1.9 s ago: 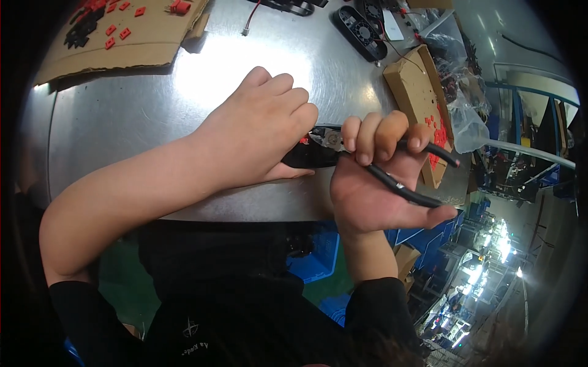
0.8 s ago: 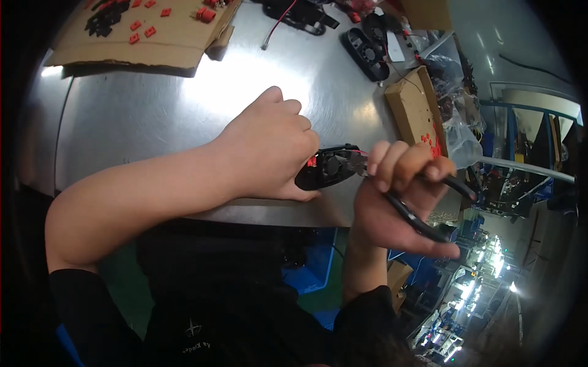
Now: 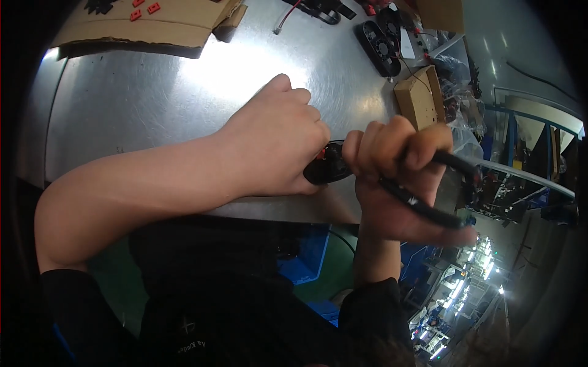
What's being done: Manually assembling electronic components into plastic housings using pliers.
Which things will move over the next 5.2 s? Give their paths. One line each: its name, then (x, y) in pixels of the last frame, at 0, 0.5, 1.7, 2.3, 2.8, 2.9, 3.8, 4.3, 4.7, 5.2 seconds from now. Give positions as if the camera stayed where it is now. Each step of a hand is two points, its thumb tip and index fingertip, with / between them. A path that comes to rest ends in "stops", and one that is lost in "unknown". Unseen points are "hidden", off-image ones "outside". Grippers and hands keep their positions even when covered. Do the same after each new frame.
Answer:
black-handled pliers: (390, 179) (381, 188) (380, 189) (402, 105) (406, 90) hidden hidden hidden (361, 88) (361, 88)
black oval fan housing: (323, 163) (318, 164) (305, 159) (247, 1) outside outside outside stops
black oval housing with red wire: hidden hidden hidden hidden hidden hidden (326, 173) (353, 149) (292, 64) (288, 72)
left hand: (313, 174)/(296, 149) (312, 171)/(297, 147) (301, 181)/(283, 138) (246, 29)/outside outside outside (361, 156)/(362, 172) (355, 180)/(385, 144) (291, 29)/(324, 62) (285, 32)/(317, 67)
right hand: (476, 262)/(418, 162) (454, 280)/(399, 177) (444, 272)/(415, 172) (460, 129)/(433, 89) (436, 98)/(405, 64) (360, 90)/(381, 51) (307, 28)/(300, 12) (286, 20)/(290, 6) (360, 74)/(376, 60) (356, 79)/(359, 70)

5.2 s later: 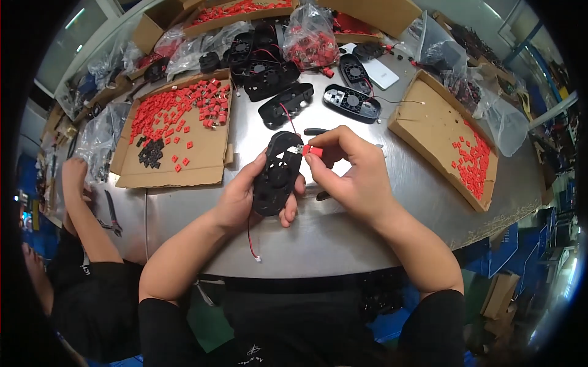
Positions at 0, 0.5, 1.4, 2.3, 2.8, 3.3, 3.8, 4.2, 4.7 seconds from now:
black oval housing with red wire: (277, 173) (286, 182) (284, 171) (273, 187) (284, 190) (296, 184) (312, 181) (305, 181) (304, 202)
red switch component: (312, 150) (304, 171) (303, 168) (286, 184) (294, 193) hidden hidden hidden (312, 206)
small red square clip: hidden hidden hidden hidden hidden hidden (193, 130) (242, 138) (322, 156)
left hand: (259, 151)/(298, 157) (275, 162)/(293, 132) (287, 183)/(289, 132) (277, 201)/(278, 163) (281, 211)/(289, 166) (305, 200)/(289, 165) (318, 198)/(301, 162) (311, 199)/(293, 164) (309, 223)/(294, 183)
right hand: (310, 160)/(313, 149) (301, 179)/(306, 166) (299, 173)/(310, 160) (301, 186)/(311, 126) (307, 205)/(300, 164) (320, 194)/(317, 177) (211, 142)/(203, 136) (321, 139)/(319, 127) (333, 163)/(328, 152)

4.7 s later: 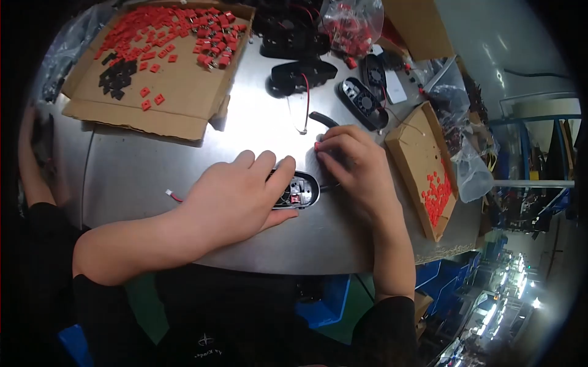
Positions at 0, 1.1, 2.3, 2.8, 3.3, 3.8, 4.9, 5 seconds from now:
black-handled pliers: (335, 147) (335, 147) (349, 216) (349, 211) (342, 215) (335, 216) (351, 210) (357, 210)
black oval housing with red wire: (287, 190) (291, 193) (302, 197) (298, 195) (303, 196) (306, 196) (314, 201) (312, 199)
red switch component: (295, 197) (298, 200) hidden (303, 202) (309, 204) hidden hidden hidden
small red square clip: (317, 145) (297, 198) hidden (303, 201) (308, 203) (309, 204) hidden hidden
right hand: (326, 156)/(326, 144) (312, 219)/(306, 206) (439, 266)/(385, 220) (440, 261)/(384, 201) (428, 301)/(372, 172) (402, 321)/(358, 169) (448, 243)/(338, 189) (453, 244)/(349, 205)

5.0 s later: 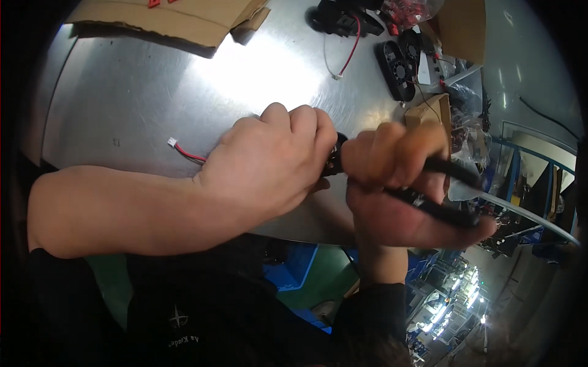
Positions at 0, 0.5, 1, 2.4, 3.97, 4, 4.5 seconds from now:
black-handled pliers: (404, 182) (411, 174) (414, 165) (401, 218) (408, 215) (407, 213) (421, 167)
black oval housing with red wire: (331, 156) (323, 158) (323, 172) (328, 158) (336, 152) (334, 153) (319, 167)
left hand: (296, 160)/(302, 120) (305, 176)/(314, 126) (301, 181)/(314, 131) (307, 169)/(319, 121) (303, 145)/(313, 122) (304, 148)/(314, 122) (311, 170)/(318, 129)
right hand: (500, 241)/(410, 174) (495, 198)/(424, 194) (508, 162)/(419, 205) (434, 314)/(409, 208) (455, 249)/(368, 209) (455, 245)/(371, 210) (500, 163)/(409, 193)

